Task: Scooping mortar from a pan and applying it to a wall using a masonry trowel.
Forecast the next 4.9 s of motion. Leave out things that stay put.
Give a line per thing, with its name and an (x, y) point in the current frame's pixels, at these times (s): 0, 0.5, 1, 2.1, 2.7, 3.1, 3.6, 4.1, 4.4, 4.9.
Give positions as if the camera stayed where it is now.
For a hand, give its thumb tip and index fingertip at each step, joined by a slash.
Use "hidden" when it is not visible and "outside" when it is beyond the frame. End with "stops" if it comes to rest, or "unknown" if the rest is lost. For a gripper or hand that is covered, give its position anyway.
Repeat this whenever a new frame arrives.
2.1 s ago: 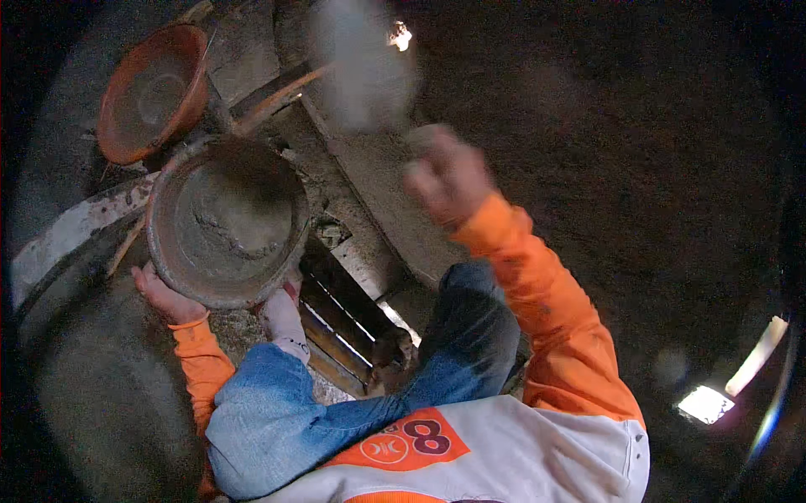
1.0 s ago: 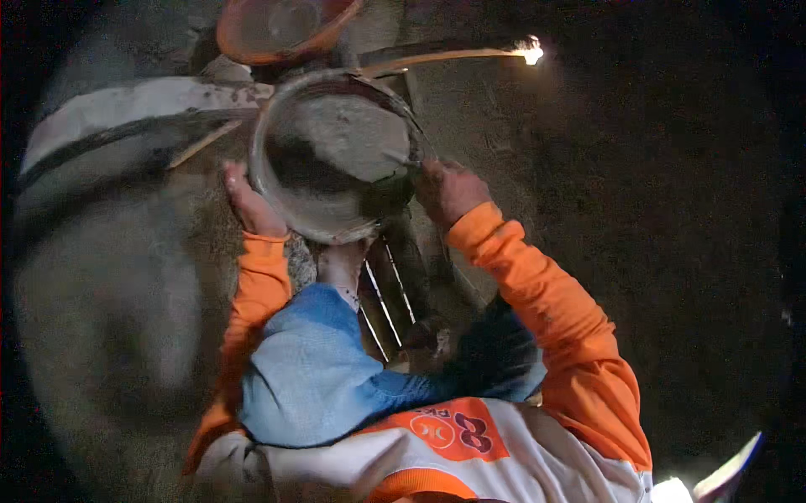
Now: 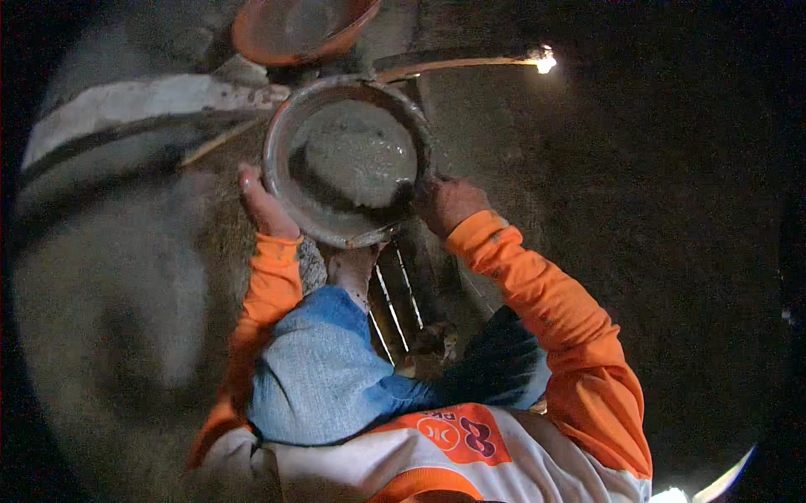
masonry trowel: (371, 160) (400, 197) (568, 84) (526, 157) (366, 156) (318, 165) (580, 166) (608, 95) (378, 159) (394, 146)
gray mortar-coated pan: (348, 161) (349, 160) (343, 159) (347, 157) (347, 153) (306, 167) (342, 156) (348, 151) (369, 145) (347, 152)
left hand: (236, 166)/(265, 149) (238, 171)/(254, 159) (234, 169)/(265, 155) (251, 155)/(272, 145) (234, 166)/(260, 147) (201, 188)/(226, 173) (243, 152)/(261, 139) (241, 153)/(269, 135) (258, 148)/(279, 132) (231, 150)/(257, 136)
right hand: (421, 204)/(427, 187) (471, 238)/(463, 222) (574, 178)/(577, 162) (598, 219)/(582, 208) (400, 169)/(404, 162) (377, 197)/(373, 176) (649, 263)/(638, 238) (603, 200)/(608, 175) (406, 175)/(412, 167) (443, 197)/(454, 178)

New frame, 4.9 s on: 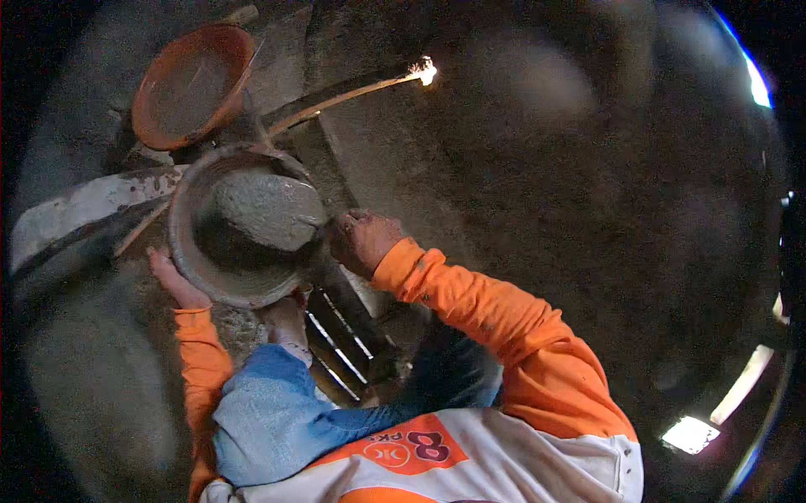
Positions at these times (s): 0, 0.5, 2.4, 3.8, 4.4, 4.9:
masonry trowel: (282, 214) hidden (419, 91) (532, 74) (278, 239) (289, 203)
left hand: (150, 253)/(169, 233) (157, 251)/(171, 235) (145, 242)/(166, 225) (152, 255)/(160, 241) (165, 235)/(183, 228) (166, 224)/(187, 207)
right hand: (338, 247)/(344, 225) (496, 126)/(499, 116) (451, 174)/(444, 162) (533, 82)/(532, 85) (320, 258)/(319, 249) (345, 231)/(350, 216)

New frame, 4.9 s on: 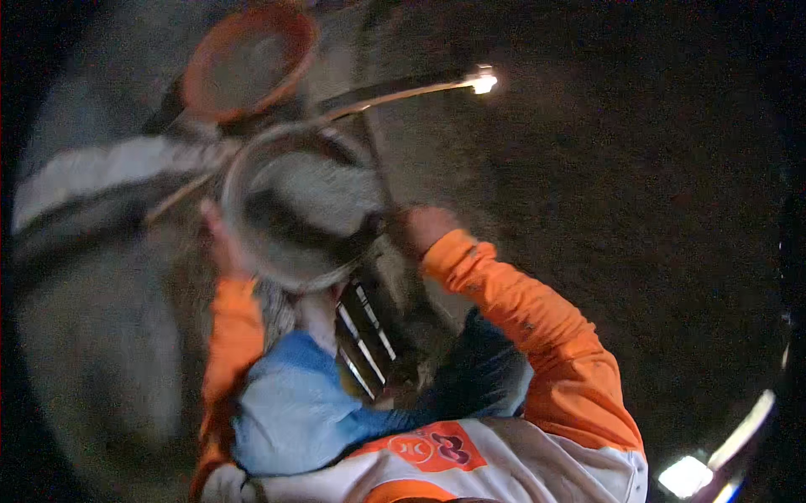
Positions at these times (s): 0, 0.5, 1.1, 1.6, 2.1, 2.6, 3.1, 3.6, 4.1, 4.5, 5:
masonry trowel: (338, 199) (615, 97) (326, 215) (326, 194) (675, 133) (326, 184) (330, 195) (682, 135) (326, 190) (311, 207) (430, 138)
left hand: (206, 202)/(229, 187) (195, 214)/(207, 207) (218, 206)/(222, 195) (201, 207)/(209, 200) (199, 209)/(212, 201) (210, 201)/(226, 199) (199, 207)/(214, 206) (205, 196)/(216, 193) (223, 193)/(216, 198) (202, 200)/(207, 201) (207, 196)/(214, 198)
right hand: (391, 235)/(397, 221) (598, 104)/(604, 103) (360, 231)/(364, 224) (378, 227)/(384, 215) (656, 145)/(651, 147) (359, 199)/(367, 192) (387, 228)/(392, 213) (667, 148)/(667, 132) (367, 200)/(370, 195) (361, 235)/(360, 225) (573, 227)/(549, 185)

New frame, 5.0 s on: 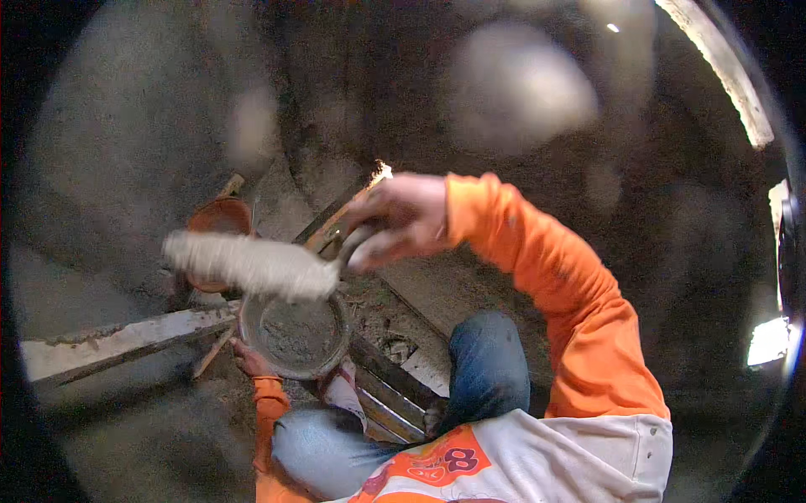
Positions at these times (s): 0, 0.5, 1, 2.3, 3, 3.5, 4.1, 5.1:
masonry trowel: (271, 267) (356, 234) (290, 326) (301, 302) (283, 274) (642, 175) (294, 338) (363, 195)
gray mortar-coated pan: (295, 327) (293, 328) (285, 328) (293, 315) (289, 328) (289, 324) (285, 333) (282, 346)
left hand: (230, 343)/(236, 344) (233, 341)/(234, 344) (231, 338)/(234, 346) (238, 328)/(245, 331) (234, 333)/(235, 343) (233, 333)/(237, 346) (231, 353)/(237, 354) (215, 360)/(224, 362)
right hand: (363, 258)/(355, 244) (396, 284)/(393, 274) (335, 326)/(333, 322) (335, 326)/(324, 324) (371, 283)/(366, 263) (583, 234)/(574, 215) (324, 339)/(327, 336) (374, 228)/(373, 222)

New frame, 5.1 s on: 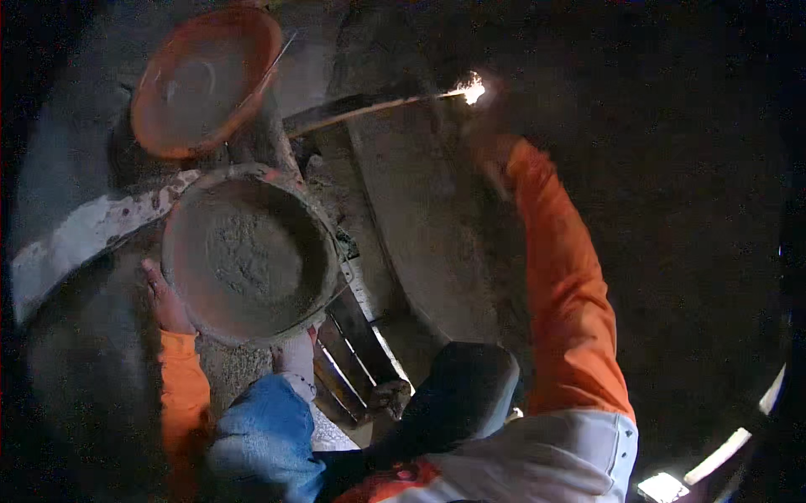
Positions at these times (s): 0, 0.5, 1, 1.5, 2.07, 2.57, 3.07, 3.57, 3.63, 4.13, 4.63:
masonry trowel: (485, 126) (318, 199) (299, 234) (247, 257) (397, 113) (280, 249) (338, 174) (309, 184) (286, 227) (299, 233) (243, 223)
gray mortar-coated pan: (252, 255) (269, 256) (276, 247) (255, 256) (258, 254) (271, 248) (265, 247) (267, 253) (270, 247) (276, 241) (257, 251)
left hand: (151, 259)/(163, 251) (162, 258)/(174, 255) (174, 251)/(194, 249) (187, 264)/(171, 245) (160, 259)/(169, 251) (175, 251)/(182, 247) (186, 247)/(185, 239) (164, 251)/(176, 241) (169, 248)/(179, 240) (177, 242)/(188, 238) (178, 241)/(174, 234)
right hand: (473, 176)/(471, 165) (398, 254)/(392, 223) (361, 282)/(360, 258) (351, 283)/(347, 259) (427, 211)/(432, 198) (340, 286)/(339, 270) (460, 218)/(447, 208) (383, 247)/(386, 218) (349, 241)/(358, 223) (347, 267)/(345, 247) (445, 264)/(431, 232)

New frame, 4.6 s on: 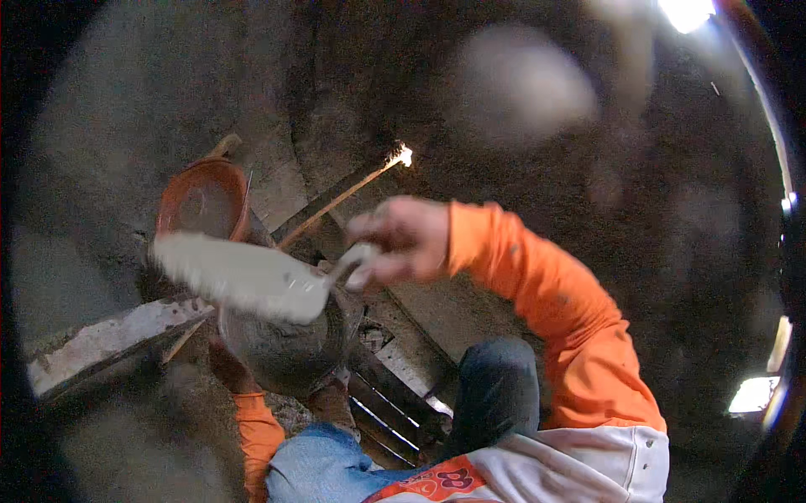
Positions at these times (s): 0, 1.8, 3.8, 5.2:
masonry trowel: (262, 279) hidden (383, 183) (635, 25)
gray mortar-coated pan: (287, 333) (300, 318) (300, 316) (296, 308)
right hand: (371, 273)/(363, 260) (554, 75)/(547, 66) (429, 262)/(425, 242) (580, 35)/(560, 9)

